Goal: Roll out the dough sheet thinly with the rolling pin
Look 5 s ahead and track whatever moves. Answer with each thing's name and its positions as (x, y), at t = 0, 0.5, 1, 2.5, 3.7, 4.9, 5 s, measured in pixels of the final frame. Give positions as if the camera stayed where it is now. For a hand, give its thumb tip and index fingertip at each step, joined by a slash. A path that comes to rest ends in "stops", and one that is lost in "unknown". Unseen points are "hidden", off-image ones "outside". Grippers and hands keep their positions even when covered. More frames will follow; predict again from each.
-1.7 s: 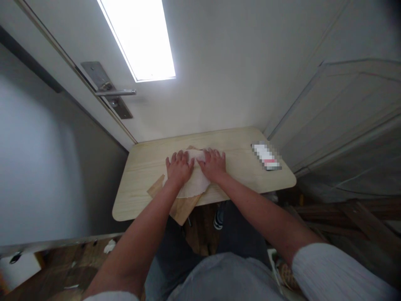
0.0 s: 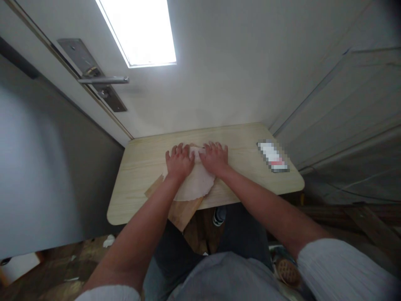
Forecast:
wooden rolling pin: (197, 160) (198, 166) (197, 159) (195, 149) (193, 150) (194, 159) (194, 160)
left hand: (193, 153)/(190, 146) (194, 169)/(187, 156) (193, 152)/(188, 144) (188, 134)/(185, 137) (184, 139)/(183, 140) (187, 156)/(183, 147) (187, 162)/(182, 151)
right hand: (201, 152)/(204, 145) (203, 167)/(209, 154) (199, 151)/(204, 143) (194, 131)/(203, 136) (196, 140)/(203, 140) (199, 157)/(206, 146) (200, 164)/(206, 150)

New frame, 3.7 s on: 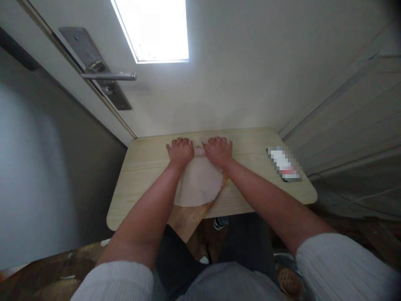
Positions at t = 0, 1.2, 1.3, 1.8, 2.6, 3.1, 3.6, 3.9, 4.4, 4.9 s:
wooden rolling pin: (199, 153) (201, 163) (202, 164) (201, 163) (199, 153) (201, 172) (199, 178) (219, 147) (222, 153) (220, 153)
left hand: (191, 142)/(189, 142) (194, 161)/(189, 150) (194, 167)/(189, 155) (196, 162)/(189, 151) (194, 144)/(191, 138) (197, 179)/(192, 167) (205, 215)/(190, 193) (184, 215)/(174, 196) (183, 214)/(173, 195) (188, 214)/(184, 200)
right hand: (204, 143)/(210, 143) (206, 162)/(213, 150) (207, 169)/(214, 155) (207, 163)/(213, 151) (204, 145)/(209, 138) (209, 180)/(214, 164) (215, 180)/(214, 172) (223, 164)/(226, 159) (222, 167)/(228, 164) (224, 171)/(226, 167)

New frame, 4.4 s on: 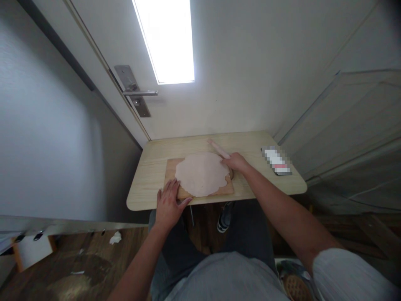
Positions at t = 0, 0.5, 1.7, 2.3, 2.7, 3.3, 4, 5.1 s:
wooden rolling pin: (221, 151) (220, 151) (231, 145) (230, 158) (222, 157) (214, 144) (216, 147) (196, 170)
pale dough sheet: (202, 174) (201, 174) (209, 168) (212, 174) (212, 174) (207, 175) (212, 178) (209, 181)
wooden cutting board: (199, 176) (199, 176) (195, 168) stops
left hand: (188, 197)/(180, 182) (192, 198)/(189, 186) (200, 189)/(204, 180) (202, 196)/(206, 189) (196, 190)/(200, 183) (198, 196)/(202, 193) (194, 199)/(196, 193) (189, 171)/(187, 165)
right hand: (221, 162)/(227, 161) (223, 165)/(225, 163) (232, 162)/(231, 161) (238, 172)/(238, 172) (231, 169)/(233, 168) (225, 159)/(224, 157) (226, 158)/(226, 156) (197, 155)/(202, 153)

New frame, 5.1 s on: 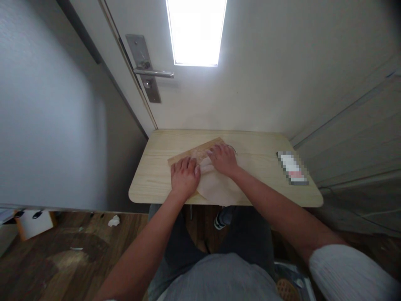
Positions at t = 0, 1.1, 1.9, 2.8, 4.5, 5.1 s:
wooden rolling pin: (206, 168) (200, 161) (208, 169) (205, 166) (198, 162) (198, 160)
left hand: (198, 168)/(196, 161) (192, 153)/(190, 147) (202, 170)/(198, 161) (199, 166)/(195, 158) (189, 155)/(187, 150) (187, 153)/(186, 149)
right hand: (209, 152)/(213, 150) (200, 140)/(207, 138) (210, 153)/(214, 146) (207, 150)/(211, 143) (195, 139)/(202, 136) (193, 134)/(203, 133)

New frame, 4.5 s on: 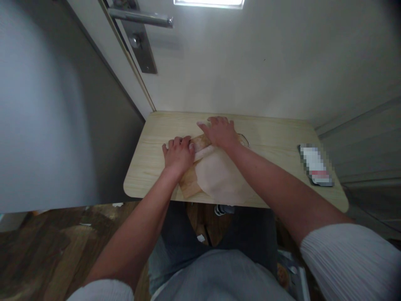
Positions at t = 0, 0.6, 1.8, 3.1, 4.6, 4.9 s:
wooden rolling pin: (202, 153) (202, 151) (216, 162) (203, 152) (216, 159) (218, 159)
left hand: (192, 145)/(190, 138) (190, 142)/(189, 137) (216, 170)/(206, 154) (197, 148)/(194, 141) (214, 167)/(206, 150) (220, 170)/(209, 152)
right hand: (200, 125)/(208, 121) (198, 118)/(209, 117) (221, 141)/(224, 133) (198, 123)/(208, 116) (223, 139)/(225, 131) (228, 143)/(230, 134)

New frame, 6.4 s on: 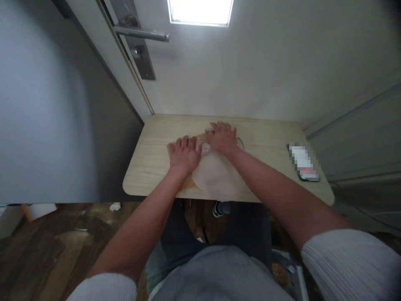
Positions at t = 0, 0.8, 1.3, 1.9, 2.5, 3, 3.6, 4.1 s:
wooden rolling pin: (206, 150) (208, 151) (202, 147) (209, 150) (219, 152) (220, 149) (219, 145) (218, 145)
left hand: (201, 145)/(196, 139) (204, 149)/(198, 141) (196, 138)/(193, 133) (206, 152)/(201, 143) (210, 164)/(211, 155) (217, 155)/(213, 145) (215, 140)/(210, 134) (215, 135)/(207, 135)
right hand: (209, 131)/(212, 124) (214, 136)/(216, 129) (204, 128)/(208, 121) (216, 138)/(218, 132) (231, 152)/(232, 143) (230, 139)/(231, 137) (225, 134)/(228, 131) (223, 129)/(226, 128)

